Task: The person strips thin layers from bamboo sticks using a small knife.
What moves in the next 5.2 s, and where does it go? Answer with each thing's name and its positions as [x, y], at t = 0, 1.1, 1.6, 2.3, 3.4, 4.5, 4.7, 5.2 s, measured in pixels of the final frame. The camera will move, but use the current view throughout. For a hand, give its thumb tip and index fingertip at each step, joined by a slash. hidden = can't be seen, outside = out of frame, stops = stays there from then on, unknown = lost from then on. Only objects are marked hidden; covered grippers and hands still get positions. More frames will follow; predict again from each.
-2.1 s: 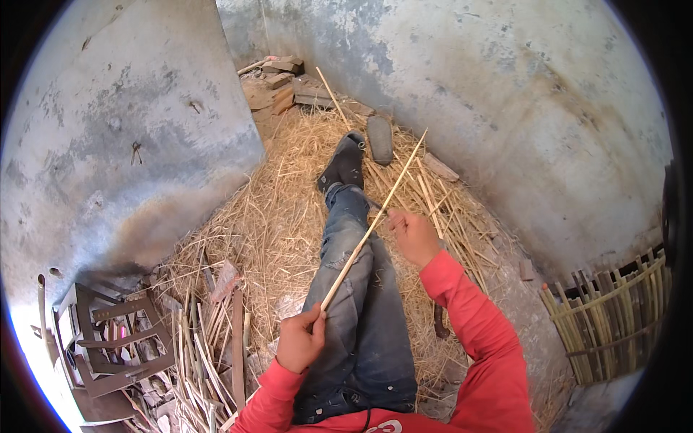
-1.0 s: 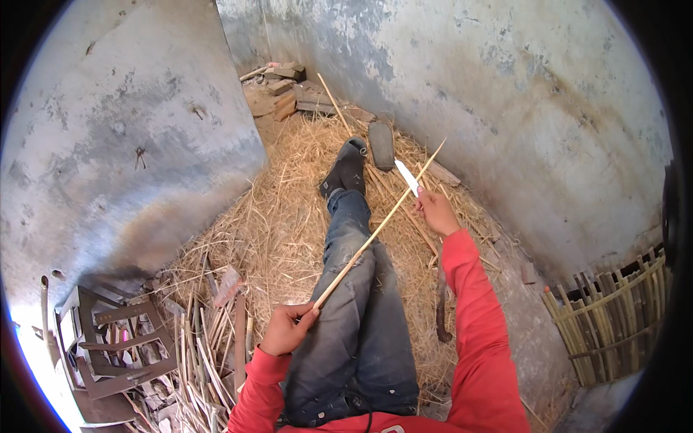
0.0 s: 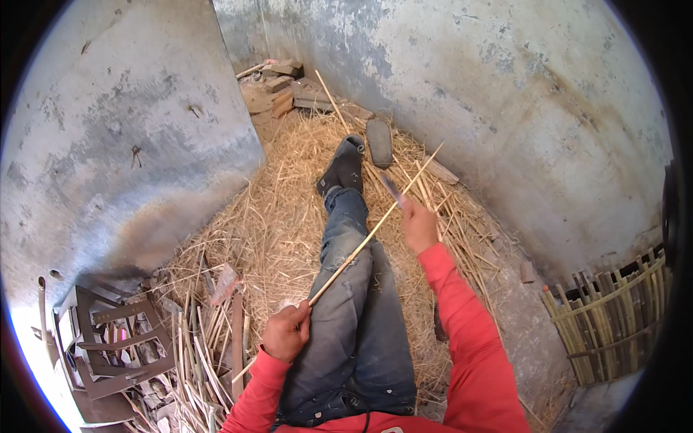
thin bamboo stick: [346, 263] [342, 263] [345, 259] [349, 253] [350, 246] [347, 245] [348, 245] [351, 251]
small knife with pink handle: [401, 200] [359, 246] [400, 213] [378, 229] [423, 190] [388, 224] [373, 224] [399, 214]
left hand: [309, 313]/[308, 305] [306, 314]/[305, 307] [306, 313]/[304, 307] [314, 303]/[319, 286] [309, 287]/[308, 279] [305, 286]/[307, 280] [309, 285]/[311, 277] [307, 292]/[310, 282]
right hand: [405, 198]/[403, 205] [371, 239]/[369, 243] [404, 217]/[400, 229] [364, 237]/[372, 248] [424, 194]/[422, 205] [378, 222]/[383, 241] [361, 234]/[372, 243] [387, 216]/[392, 226]

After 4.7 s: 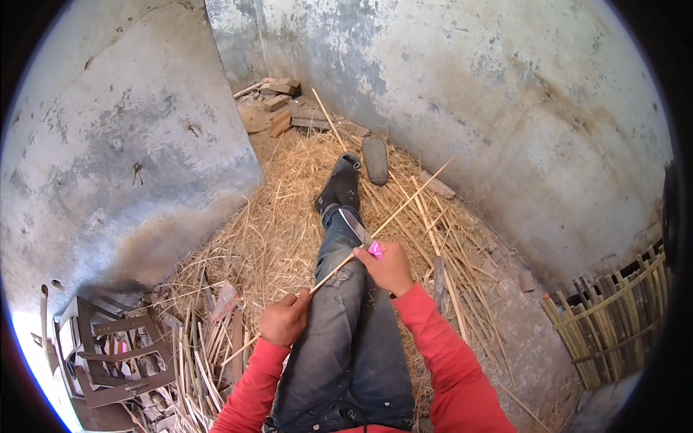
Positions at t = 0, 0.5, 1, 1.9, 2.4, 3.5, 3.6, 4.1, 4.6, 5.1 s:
small knife with pink handle: [368, 241] [393, 231] [394, 223] [356, 255] [381, 242] [368, 236] [357, 259] [380, 220] [384, 213] [358, 243]
left hand: [306, 301]/[308, 293] [305, 307]/[308, 298] [296, 308]/[302, 295] [302, 308]/[303, 299] [303, 307]/[304, 297] [303, 306]/[299, 300] [304, 308]/[300, 303] [303, 305]/[306, 306] [302, 302]/[310, 313] [301, 304]/[309, 314]
right hand: [357, 251]/[368, 259] [381, 233]/[388, 243] [400, 220]/[400, 232] [369, 245]/[369, 257] [374, 243]/[380, 260] [377, 234]/[377, 246] [362, 256]/[363, 265] [384, 221]/[384, 231] [388, 215]/[385, 219] [366, 237]/[369, 245]

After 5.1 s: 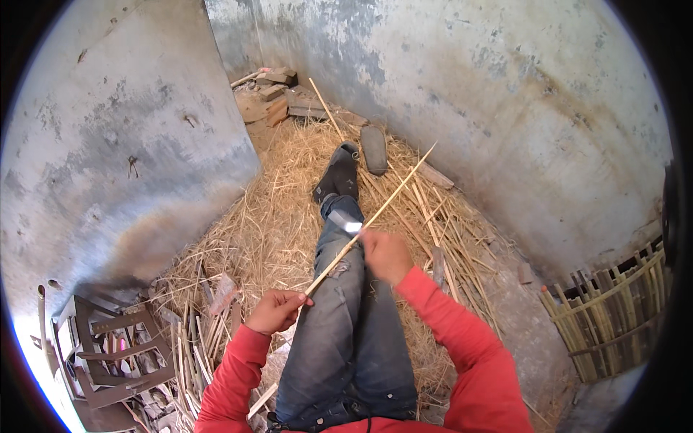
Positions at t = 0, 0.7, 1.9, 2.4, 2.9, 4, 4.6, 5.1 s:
thin bamboo stick: [342, 253] [340, 255] [337, 255] [341, 256] [335, 254] [332, 265] [332, 267] [339, 257]
small knife with pink handle: [361, 233] [419, 174] [350, 246] [396, 203] [359, 230] [404, 202] [397, 219] [436, 180]
left hand: [303, 296]/[312, 306] [293, 294]/[302, 310] [302, 299]/[301, 301] [305, 301]/[307, 304] [299, 301]/[305, 313] [282, 302]/[286, 321] [280, 297]/[276, 312] [282, 299]/[279, 315]
right hand: [369, 226]/[372, 235] [423, 169]/[422, 183] [362, 240]/[362, 246] [391, 209]/[389, 219] [372, 230]/[374, 239] [406, 202]/[408, 218] [399, 218]/[397, 231] [438, 178]/[435, 193]

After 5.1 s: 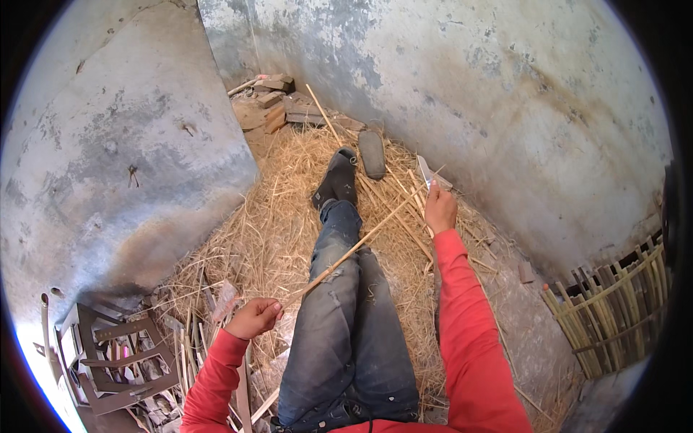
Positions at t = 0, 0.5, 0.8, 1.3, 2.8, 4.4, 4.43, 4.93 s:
thin bamboo stick: [336, 263] [333, 270] [335, 268] [330, 270] [342, 300] [338, 300] [339, 302] [319, 311]
small knife with pink handle: [430, 183] [343, 260] [431, 183] [383, 217] [346, 315] [336, 351] [337, 348] [342, 290]
left hand: [281, 306]/[278, 321] [286, 307]/[285, 322] [284, 308]/[283, 323] [287, 309]/[287, 323] [327, 349]/[325, 329] [314, 354]/[322, 367] [317, 355]/[324, 369] [309, 361]/[313, 379]
right hand: [431, 182]/[430, 196] [352, 257]/[358, 268] [430, 185]/[427, 196] [385, 220]/[385, 235] [332, 321]/[337, 327] [329, 363]/[354, 354] [331, 359]/[355, 351] [336, 297]/[359, 294]

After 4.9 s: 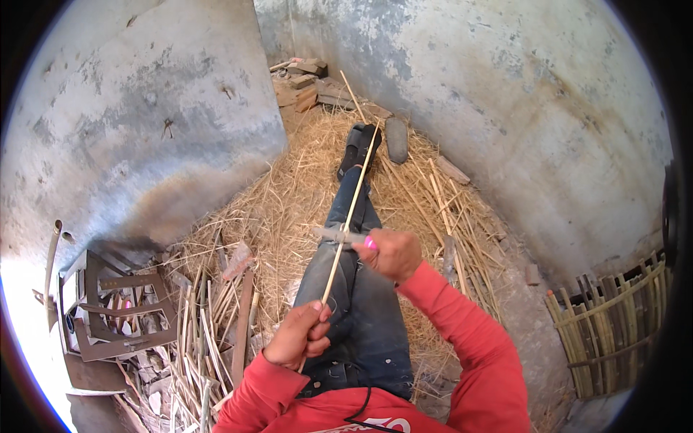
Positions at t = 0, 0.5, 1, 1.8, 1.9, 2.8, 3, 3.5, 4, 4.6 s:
thin bamboo stick: [339, 251] [351, 254] [364, 259] [371, 258] [370, 251] [363, 246] [362, 245] [353, 244] [372, 249] [352, 244]
small knife with pink handle: [362, 240] [429, 182] [468, 146] [434, 166] [426, 176] [369, 234] [372, 230] [378, 230] [448, 145] [426, 177]
left hand: [321, 302]/[321, 321] [311, 331]/[312, 352] [314, 353]/[312, 372] [322, 352]/[337, 334] [321, 344]/[335, 327] [330, 318]/[340, 298] [331, 312]/[341, 292] [325, 315]/[334, 297] [318, 355]/[333, 338] [340, 294]/[339, 263]
right hand: [356, 244]/[377, 247] [419, 186]/[421, 199] [462, 148]/[452, 169] [424, 162]/[422, 177] [417, 173]/[421, 190] [378, 235]/[386, 250] [362, 259]/[369, 267] [356, 251]/[367, 251] [423, 144]/[421, 158] [420, 183]/[416, 186]

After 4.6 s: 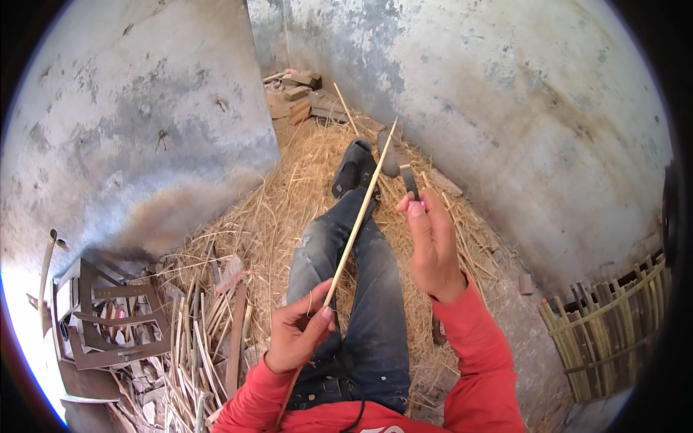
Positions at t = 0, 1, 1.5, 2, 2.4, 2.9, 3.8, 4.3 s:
thin bamboo stick: [342, 263] [340, 279] [343, 278] [343, 276] [354, 270] [349, 267] [340, 264] [339, 264]
small knife with pink handle: [414, 197] [364, 256] [370, 246] [382, 218] [393, 185] [356, 289] [382, 206] [381, 207]
left hand: [330, 312]/[329, 282] [328, 329]/[332, 306] [329, 330]/[331, 308] [327, 332]/[332, 311] [328, 330]/[342, 311] [327, 322]/[340, 301] [327, 317]/[334, 302] [324, 319]/[324, 306]
right hand: [408, 204]/[404, 206] [357, 258]/[390, 256] [372, 237]/[400, 241] [398, 192]/[416, 202] [402, 192]/[405, 216] [356, 285]/[380, 279] [364, 231]/[389, 237] [366, 226]/[390, 232]

